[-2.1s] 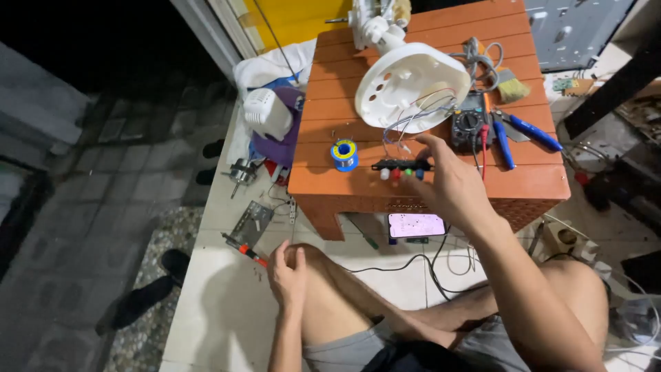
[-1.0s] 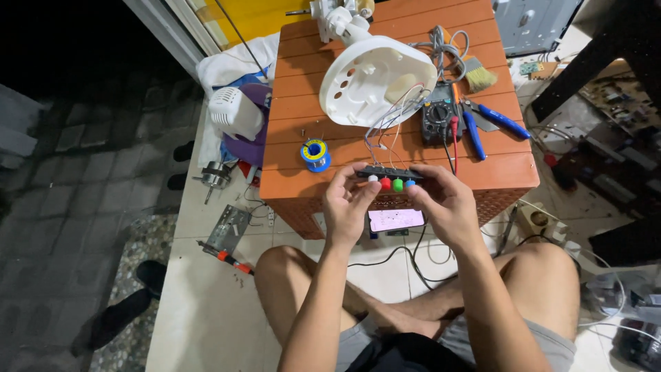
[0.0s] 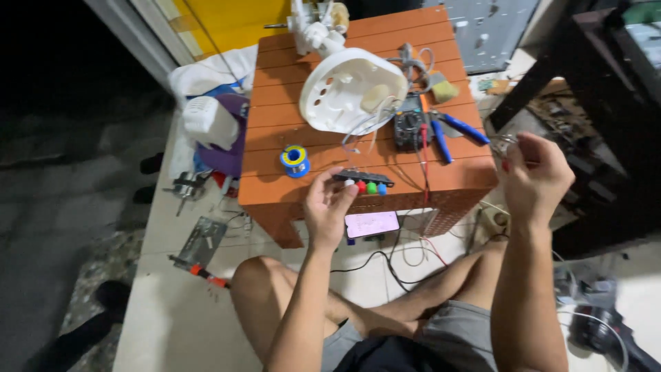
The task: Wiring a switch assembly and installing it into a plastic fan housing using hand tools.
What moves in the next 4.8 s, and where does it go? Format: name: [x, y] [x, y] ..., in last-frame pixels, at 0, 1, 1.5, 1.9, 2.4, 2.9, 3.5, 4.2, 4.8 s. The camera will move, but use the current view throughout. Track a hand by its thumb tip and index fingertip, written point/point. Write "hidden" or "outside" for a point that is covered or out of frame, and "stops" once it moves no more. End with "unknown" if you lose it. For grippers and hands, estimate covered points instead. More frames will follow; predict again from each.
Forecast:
black switch assembly with colored buttons: [365, 181] [363, 176] [359, 174] [357, 172] [362, 163] stops
blue-handled wire cutters: [449, 131] [451, 130] [469, 128] [499, 183] [401, 226] [383, 214] [376, 207] [376, 200] [391, 215]
left hand: [355, 188]/[343, 170] [355, 182]/[340, 167] [350, 181]/[336, 166] [338, 177]/[330, 159] [344, 167]/[346, 149] stops
right hand: [517, 149]/[520, 135] [473, 128]/[479, 124] [493, 128]/[491, 120] [504, 198]/[497, 189] [430, 232]/[411, 238] [406, 217]/[394, 234] [389, 208]/[377, 220] [388, 198]/[384, 217] [408, 210]/[402, 238]

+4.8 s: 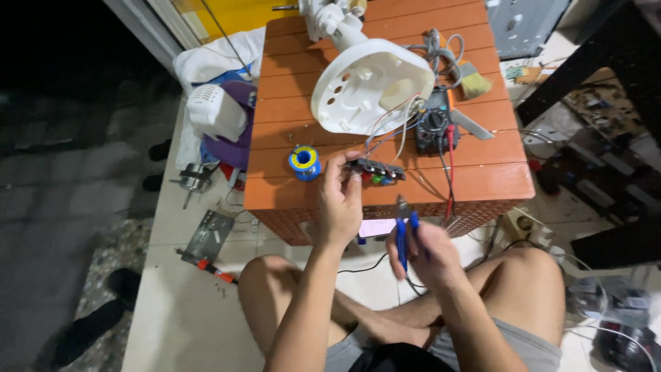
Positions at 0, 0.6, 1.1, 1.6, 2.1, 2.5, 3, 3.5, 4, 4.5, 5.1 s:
black switch assembly with colored buttons: [376, 170] [378, 174] [385, 173] [387, 177] [382, 182] [382, 182] [382, 182] [372, 191] [376, 201] stops
blue-handled wire cutters: [407, 230] [483, 172] stops
flat metal cutter blade: [471, 125] [471, 125] [471, 125] [484, 114] [519, 117] [514, 125] [590, 189] [532, 266] [462, 222] [465, 205] [437, 183]
left hand: [357, 174]/[359, 155] [360, 180]/[357, 158] [366, 177]/[360, 152] [371, 183]/[365, 160] [210, 195]/[210, 188] [233, 197]/[265, 192] [376, 212]/[338, 175] [361, 209]/[350, 185] [379, 209]/[358, 189] stops
right hand: [427, 226]/[418, 254] [495, 146]/[507, 143] [485, 122]/[506, 102] [505, 119]/[515, 122] [534, 129]/[516, 129] [524, 143]/[508, 148] [591, 208]/[582, 199] [518, 265]/[517, 274] [445, 228]/[446, 222] [472, 196]/[465, 198] [438, 185]/[454, 181]

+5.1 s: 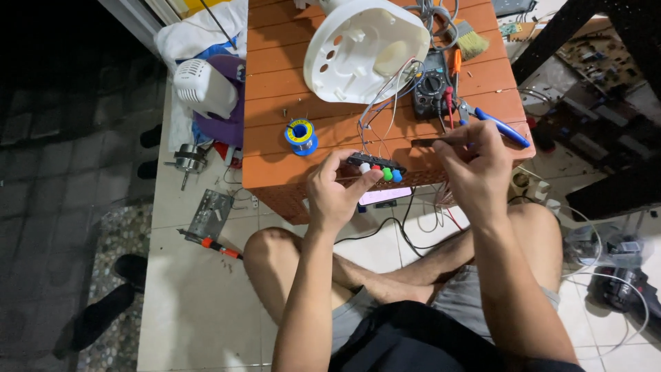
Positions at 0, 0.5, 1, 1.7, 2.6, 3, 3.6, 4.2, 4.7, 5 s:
black switch assembly with colored buttons: [377, 165] [380, 165] [376, 163] [356, 148] [362, 146] [354, 147] [375, 156] [365, 65] [337, 59] [337, 59]
flat metal cutter blade: [436, 142] [435, 156] [402, 158] [375, 151] [373, 148] [504, 65] [474, 94] stops
left hand: [381, 173]/[358, 156] [382, 173]/[358, 155] [377, 174]/[354, 152] [360, 157]/[345, 133] [357, 151]/[352, 132] [344, 153]/[340, 140] [347, 130]/[349, 129] [331, 103]/[303, 72] [347, 95]/[310, 44] [337, 82]/[310, 53]
right hand: [437, 144]/[452, 139] [442, 166]/[444, 146] [405, 169]/[408, 164] [380, 164]/[377, 138] [378, 164]/[373, 137] [502, 59]/[505, 55] [404, 189]/[410, 146] [388, 63]/[398, 60] [341, 53]/[360, 49] [368, 45]/[369, 50]

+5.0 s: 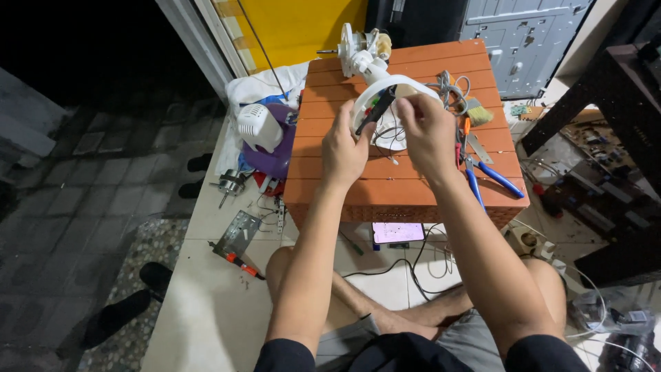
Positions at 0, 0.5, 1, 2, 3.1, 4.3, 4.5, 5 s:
white plastic fan housing: [393, 103] [391, 104] [383, 105] [382, 107] [381, 106] [379, 107] [386, 109] [389, 109]
left hand: [374, 123]/[357, 102] [374, 127]/[355, 104] [369, 136]/[354, 117] [368, 139]/[360, 121] [366, 139]/[358, 113] [366, 136]/[356, 121] [367, 138]/[348, 114] [304, 164]/[306, 159]
right hand: [400, 100]/[400, 104] [400, 107]/[412, 92] [384, 103]/[396, 76] [381, 106]/[393, 81] [379, 106]/[391, 82] [380, 107]/[391, 81] [395, 107]/[417, 71] [447, 259]/[447, 257]

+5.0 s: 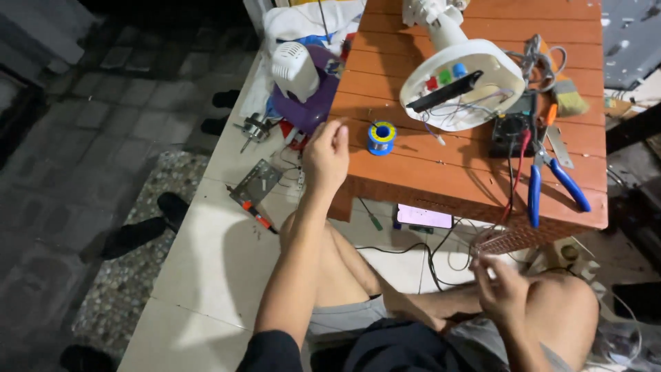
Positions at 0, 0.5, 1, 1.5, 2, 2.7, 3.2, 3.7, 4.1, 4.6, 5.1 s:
white plastic fan housing: [460, 80] [460, 80] [460, 80] [460, 80] [460, 80] [460, 80] [460, 80] [474, 105] [461, 98] [453, 100] [457, 89]
green-handled screwdriver: [372, 217] [372, 217] [372, 217] [372, 217] [364, 211] [472, 289] [503, 268] [558, 128] [526, 94] [510, 88] [516, 82]
left hand: [342, 130]/[345, 124] [370, 111]/[369, 109] [316, 137]/[314, 128] [329, 230]/[327, 226] [339, 227]/[339, 224] [446, 278]/[444, 271] [475, 240]/[470, 248] [474, 98]/[442, 51] [468, 88]/[444, 50] [464, 87]/[445, 61] [467, 89]/[449, 52]
right hand: [478, 263]/[478, 261] [468, 270]/[467, 267] [606, 178]/[610, 167] [380, 259]/[379, 252] [366, 232]/[367, 209] [469, 298]/[465, 290] [472, 249]/[481, 245] [529, 103]/[536, 107] [494, 77]/[501, 81] [474, 73]/[493, 67] [484, 64]/[485, 71]

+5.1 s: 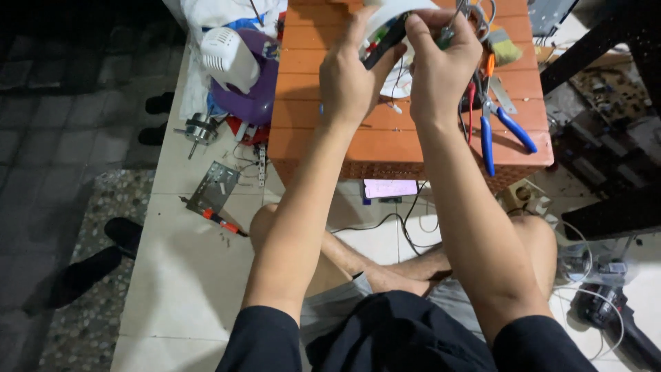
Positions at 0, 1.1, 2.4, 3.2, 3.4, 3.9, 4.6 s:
white plastic fan housing: [395, 50] [409, 36] [410, 38] [412, 39] [413, 38] [410, 38] [402, 45]
green-handled screwdriver: [449, 31] [461, 29] [435, 76] [445, 63] [450, 71] [475, 68] [476, 54]
right hand: [415, 16]/[418, 23] [446, 56]/[443, 47] [434, 78]/[433, 66] [451, 64]/[454, 74] [444, 82]/[469, 71] [458, 62]/[474, 62] [458, 64]/[478, 67]

